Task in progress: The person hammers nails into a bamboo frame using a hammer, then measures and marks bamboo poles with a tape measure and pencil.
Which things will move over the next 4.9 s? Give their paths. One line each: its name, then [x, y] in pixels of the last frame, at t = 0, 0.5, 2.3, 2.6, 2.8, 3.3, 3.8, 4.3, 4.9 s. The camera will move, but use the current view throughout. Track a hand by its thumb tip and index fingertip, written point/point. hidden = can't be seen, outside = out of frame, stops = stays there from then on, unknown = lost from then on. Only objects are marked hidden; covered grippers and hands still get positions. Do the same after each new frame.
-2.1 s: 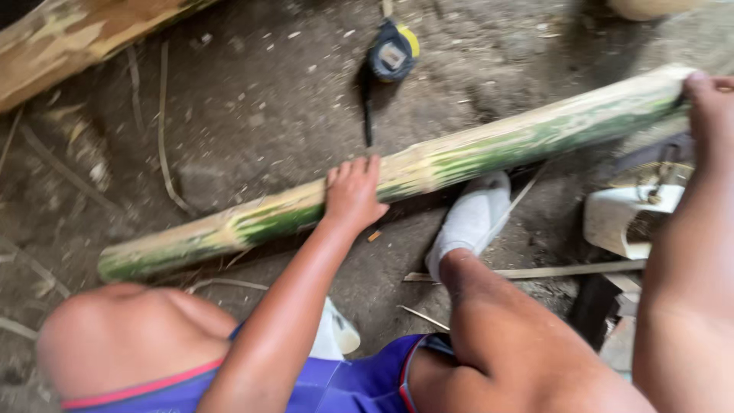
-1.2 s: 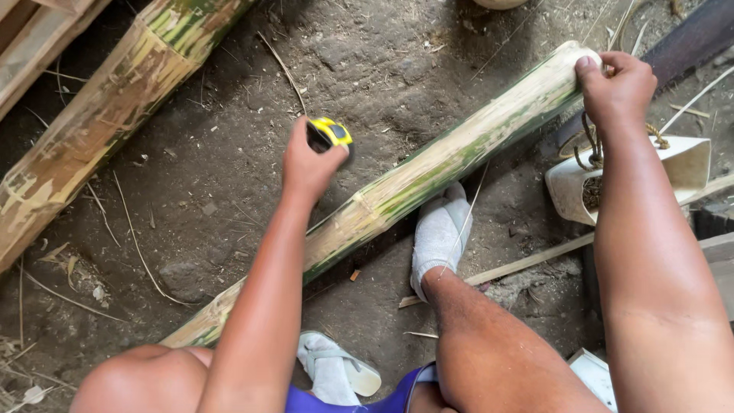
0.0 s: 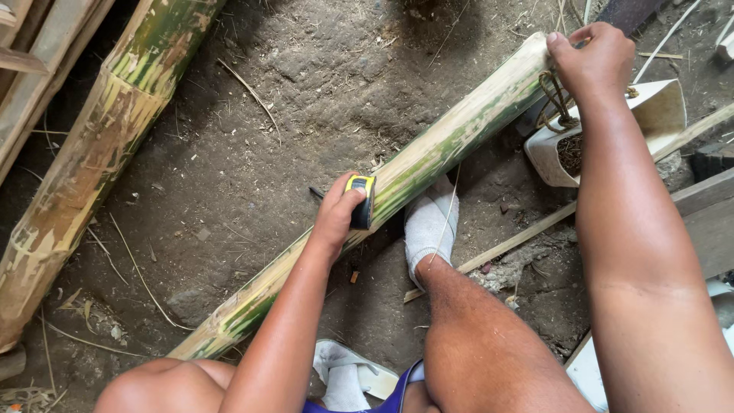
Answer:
green shaved bamboo pole: [392, 186] [379, 199] stops
black and yellow tape measure: [360, 201] [371, 212] [303, 286] [287, 302] [280, 294] [272, 299] [268, 294] [267, 299] [253, 289]
short yellow pencil: hidden hidden hidden hidden [364, 241] [303, 278] [298, 279] stops
left hand: [358, 191]/[362, 176] [370, 208]/[370, 187] [310, 267]/[303, 264] [296, 281]/[289, 277] [291, 284]/[284, 279] [278, 293]/[278, 281] [279, 293]/[278, 283] [278, 292]/[275, 283] [267, 286]/[269, 277]
right hand: [557, 42]/[575, 41] [490, 115]/[490, 101] unknown

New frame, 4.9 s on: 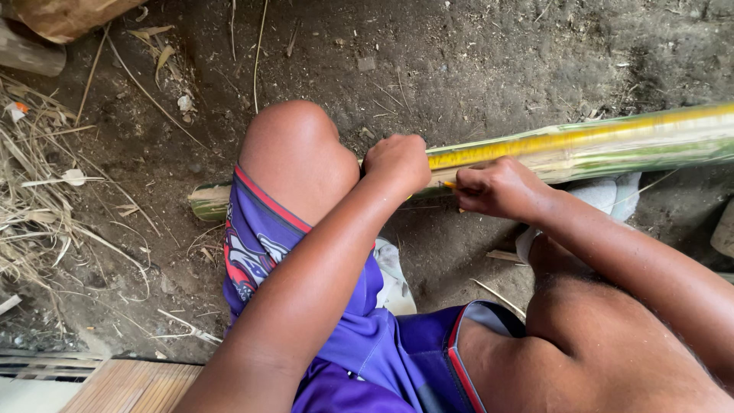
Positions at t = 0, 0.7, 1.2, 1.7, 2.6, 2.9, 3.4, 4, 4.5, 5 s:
tan bamboo pole: [75, 14] [75, 14] [75, 14] [75, 14] outside outside outside stops
black and yellow tape measure: [413, 166] [415, 160] [416, 165] [439, 166] [456, 113] [456, 113] [456, 113] [463, 110] [518, 149] [337, 64]
short yellow pencil: [451, 185] [448, 177] [454, 192] outside [627, 141] [615, 137] [610, 130] [593, 129] [577, 105] outside
left hand: [418, 171]/[415, 161] [413, 163]/[413, 153] [414, 164]/[414, 155] [476, 140]/[460, 140] outside outside [510, 29]/outside [473, 134]/[460, 85] [539, 141]/[539, 120] [353, 60]/[344, 45]
right hand: [460, 198]/[473, 191] [461, 191]/[473, 181] [465, 200]/[469, 192] [724, 83]/[710, 78] [605, 133]/[601, 127] [593, 134]/[586, 131] [591, 129]/[583, 129] [575, 128]/[573, 121] [541, 122]/[545, 129] outside

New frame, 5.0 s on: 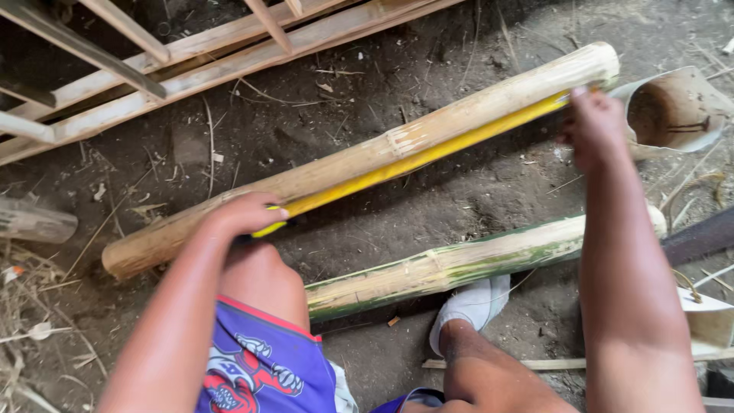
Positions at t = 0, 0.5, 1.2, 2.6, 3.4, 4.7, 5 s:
black and yellow tape measure: [266, 223] [251, 211] [258, 201] [219, 209] [219, 197] [224, 198] [227, 197]
short yellow pencil: [497, 183] [566, 131] [499, 163] [333, 174] [340, 181] [341, 188] [342, 192]
left hand: [286, 217]/[282, 208] [269, 193]/[262, 188] [278, 182]/[270, 185] [239, 211]/[231, 206] [235, 194]/[232, 194] [240, 193]/[239, 185] [242, 196]/[241, 189]
right hand: [576, 86]/[571, 108] [545, 128]/[554, 126] [481, 168]/[490, 161] [326, 180]/[328, 173] [331, 185]/[336, 182] [334, 190]/[339, 186] [337, 194]/[342, 191]

